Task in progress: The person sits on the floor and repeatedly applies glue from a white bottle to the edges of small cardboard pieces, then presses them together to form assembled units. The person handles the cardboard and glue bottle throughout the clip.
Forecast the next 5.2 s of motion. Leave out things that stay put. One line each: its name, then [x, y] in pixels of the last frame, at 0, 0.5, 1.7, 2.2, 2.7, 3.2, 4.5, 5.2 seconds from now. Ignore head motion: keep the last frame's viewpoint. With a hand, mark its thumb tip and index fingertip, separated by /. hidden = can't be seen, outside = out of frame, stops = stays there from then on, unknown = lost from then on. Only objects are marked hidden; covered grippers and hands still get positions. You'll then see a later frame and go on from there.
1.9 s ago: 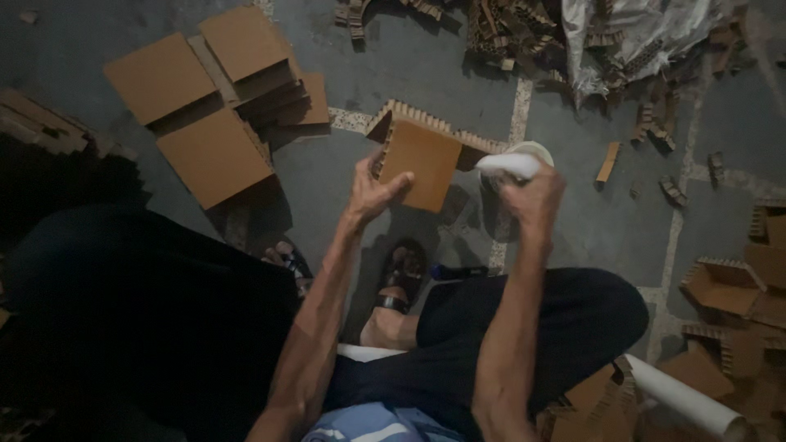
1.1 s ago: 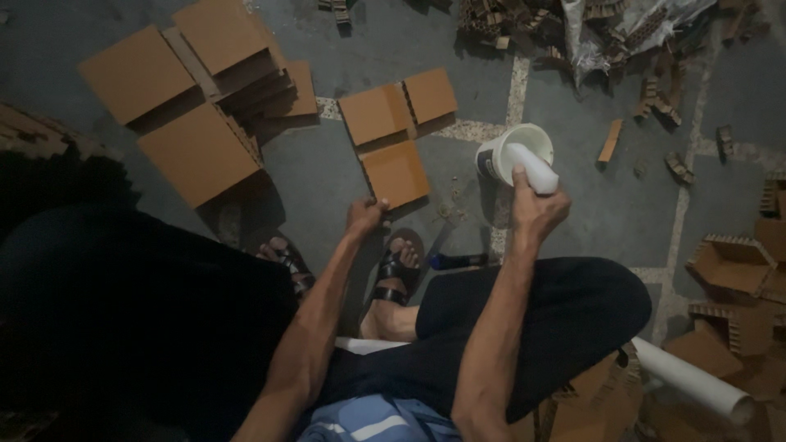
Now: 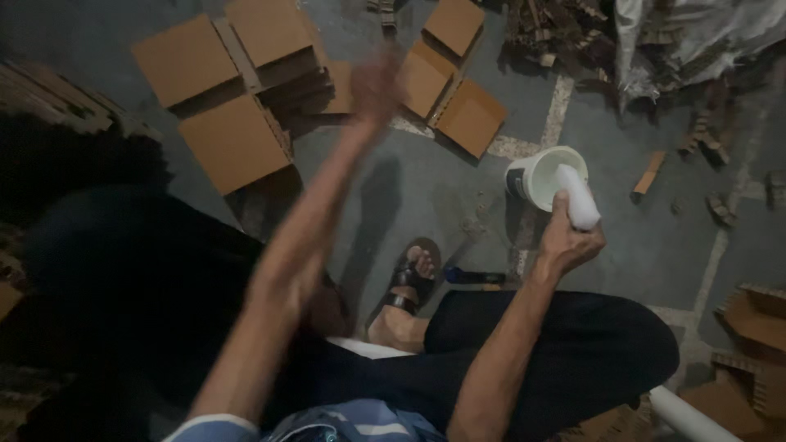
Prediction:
white glue applicator stick: [577, 196] [566, 180] [522, 192] [464, 248] [469, 233] [474, 198] [486, 216] [498, 207]
three-panel honeycomb cardboard piece: [236, 86] [228, 77] [412, 139] [387, 146] [385, 144] [397, 160] [398, 163] [416, 172]
left hand: [405, 70]/[399, 56] [220, 41]/[217, 11] [395, 155]/[371, 100] [374, 164]/[362, 115] [369, 164]/[352, 115] [384, 172]/[375, 122] [376, 176]/[387, 149] [397, 189]/[400, 155]
right hand: [561, 195]/[580, 197] [558, 183]/[574, 186] [513, 189]/[529, 173] [451, 251]/[461, 241] [457, 233]/[464, 222] [460, 198]/[484, 179] [481, 221]/[486, 206] [480, 209]/[513, 200]

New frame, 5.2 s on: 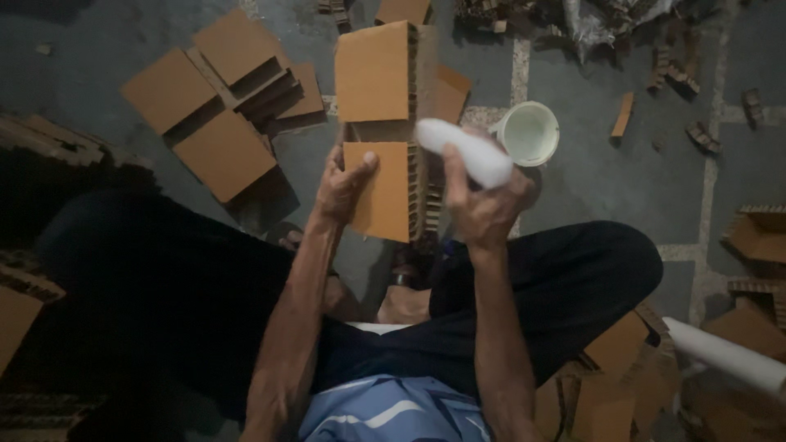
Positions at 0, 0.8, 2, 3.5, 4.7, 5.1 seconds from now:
white glue applicator stick: [464, 151] [461, 214] [541, 127] [475, 140] [473, 195] [506, 119]
three-panel honeycomb cardboard piece: [382, 131] [364, 117] [378, 137] [396, 182] [396, 186] [404, 189]
left hand: [373, 158]/[373, 130] [345, 144]/[360, 138] [355, 146]/[352, 113] [379, 157]/[371, 123] [376, 157]/[375, 124] [385, 162]/[388, 123]
right hand: [448, 156]/[477, 142] [450, 215]/[454, 202] [525, 130]/[546, 133] [457, 136]/[487, 133] [459, 196]/[470, 188] [492, 122]/[501, 118]

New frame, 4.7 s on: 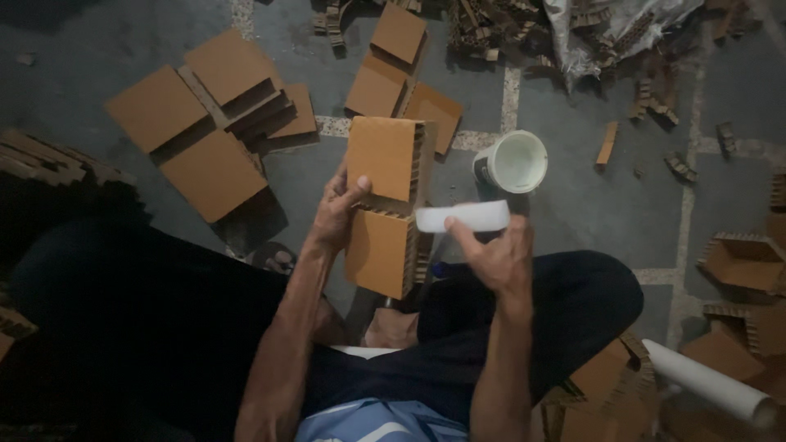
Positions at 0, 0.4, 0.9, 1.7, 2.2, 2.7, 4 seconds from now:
white glue applicator stick: [463, 217] [494, 147] [518, 138] [464, 253] [475, 212] [490, 190] [484, 216]
three-panel honeycomb cardboard piece: [387, 206] [395, 210] [400, 218] [402, 217] [401, 216] [398, 219] [393, 216]
left hand: [368, 179]/[367, 145] [377, 184]/[380, 145] [384, 186]/[392, 156] [388, 194]/[391, 158] [383, 191]/[386, 152] [381, 192]/[387, 151] [372, 189]/[389, 160]
right hand: [450, 219]/[460, 210] [482, 150]/[490, 145] [509, 139]/[511, 137] [452, 253]/[463, 244] [459, 215]/[476, 201] [474, 189]/[483, 183] [470, 219]/[475, 207]

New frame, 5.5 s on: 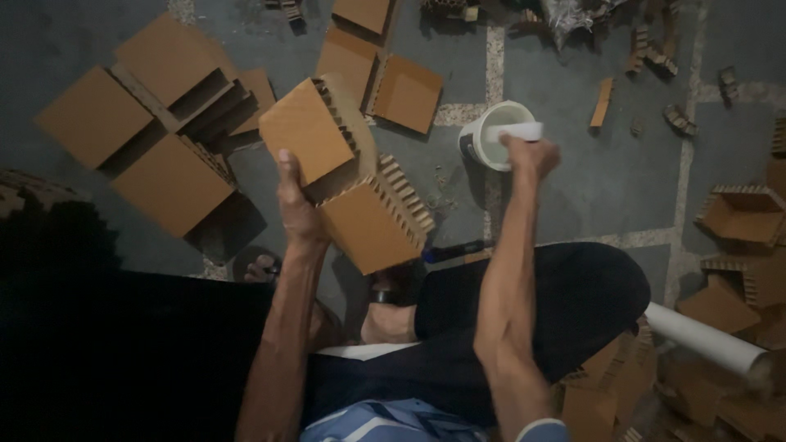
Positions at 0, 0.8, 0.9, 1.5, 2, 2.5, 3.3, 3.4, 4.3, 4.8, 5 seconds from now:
white glue applicator stick: [515, 133] [545, 149] [519, 160] [453, 170] [431, 210] [434, 178] [455, 168] [434, 156] [417, 233] [411, 230] [489, 201]
three-panel honeycomb cardboard piece: [346, 178] [367, 171] [376, 167] [365, 166] [370, 168] [360, 171] [360, 174] [360, 175] [355, 162] [345, 159] [341, 149]
left hand: [283, 158]/[315, 138] [328, 179]/[328, 166] [337, 187]/[338, 170] [356, 204]/[372, 185] [354, 205]/[370, 186] [356, 205]/[372, 185] [356, 209]/[379, 194] [356, 210]/[376, 192] [340, 199]/[358, 176] [329, 192]/[338, 171] [319, 190]/[328, 182]
right hand: [505, 135]/[526, 138] [560, 156]/[540, 147] [536, 168]/[518, 157] [455, 173]/[454, 158] [417, 211]/[432, 197] [419, 180]/[441, 170] [437, 174]/[462, 155] [418, 166]/[439, 147] [406, 233]/[419, 218] [404, 230]/[416, 215] [479, 201]/[485, 198]

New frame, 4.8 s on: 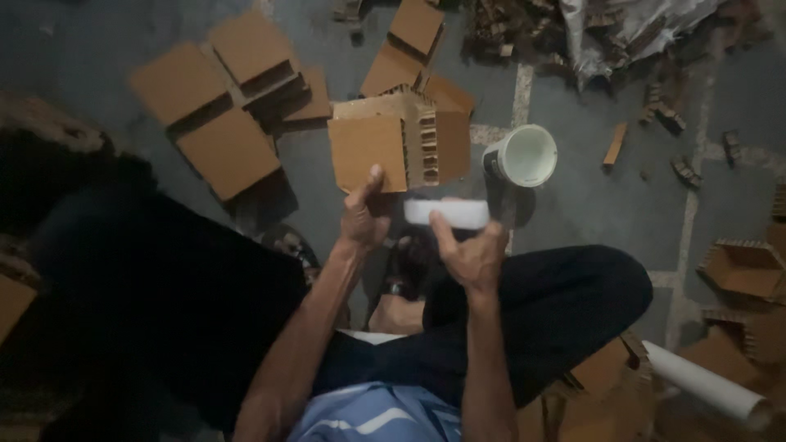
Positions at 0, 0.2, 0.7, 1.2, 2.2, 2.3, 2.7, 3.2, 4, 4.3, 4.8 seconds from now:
white glue applicator stick: [446, 214] [519, 198] [570, 153] [537, 151] [406, 189] [394, 197] [390, 207] [386, 175] [406, 178] [386, 159] [363, 116]
three-panel honeycomb cardboard piece: [395, 144] [391, 137] [364, 173] [361, 173] [375, 165] [373, 164] [372, 164] [372, 161] [369, 159] [369, 172] [363, 175]
left hand: [376, 170]/[386, 155] [365, 170]/[373, 166] [344, 216]/[330, 220] [332, 214]/[328, 224] [357, 212]/[336, 223] [356, 212]/[337, 222] [356, 209]/[337, 218] [358, 209]/[338, 217] [355, 210]/[338, 215] [357, 215]/[342, 216] [360, 216]/[345, 218]
right hand: [440, 211]/[452, 202] [512, 195]/[516, 196] [561, 150]/[572, 153] [528, 149]/[547, 153] [400, 192]/[412, 189] [389, 200]/[401, 205] [381, 206]/[394, 198] [379, 172]/[396, 173] [397, 184]/[412, 183] [381, 161]/[395, 164] [352, 114]/[364, 111]

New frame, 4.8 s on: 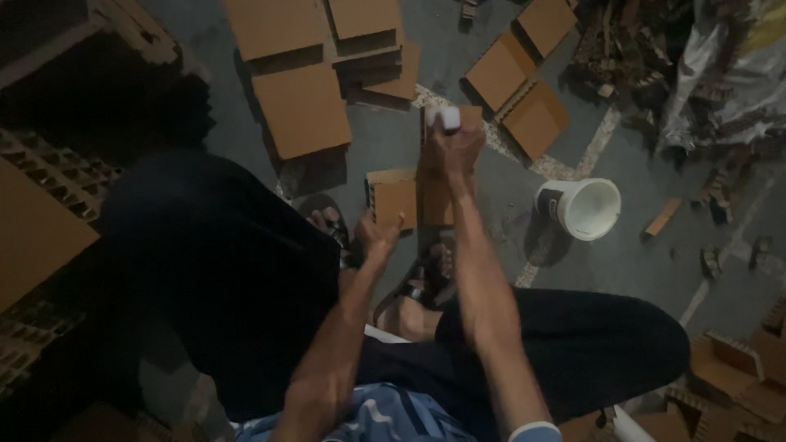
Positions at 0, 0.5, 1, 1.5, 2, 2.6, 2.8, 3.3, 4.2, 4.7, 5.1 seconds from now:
white glue applicator stick: [447, 118] [443, 120] [483, 156] [459, 166] [460, 186] [471, 199] [464, 176] [461, 171] [458, 187] [499, 244] [496, 229]
three-panel honeycomb cardboard piece: [419, 174] [420, 172] [433, 179] [427, 178] [433, 177] [435, 178] [435, 177] [435, 176] [435, 181] [462, 152] outside
left hand: [402, 215]/[385, 211] [403, 214]/[386, 209] [396, 206]/[379, 199] [394, 159]/[394, 139] [396, 162]/[390, 136] [391, 158]/[392, 136] [394, 159]/[392, 135] [392, 161]/[394, 131] [391, 167]/[394, 141] [425, 131]/[428, 110] outside
right hand: [438, 113]/[450, 114] [436, 123]/[442, 119] [475, 156]/[480, 156] [449, 169]/[460, 155] [458, 192]/[460, 189] [465, 201]/[475, 204] [457, 175]/[474, 177] [454, 175]/[461, 167] [449, 187]/[460, 182] [490, 249]/[503, 259] [487, 235]/[504, 242]

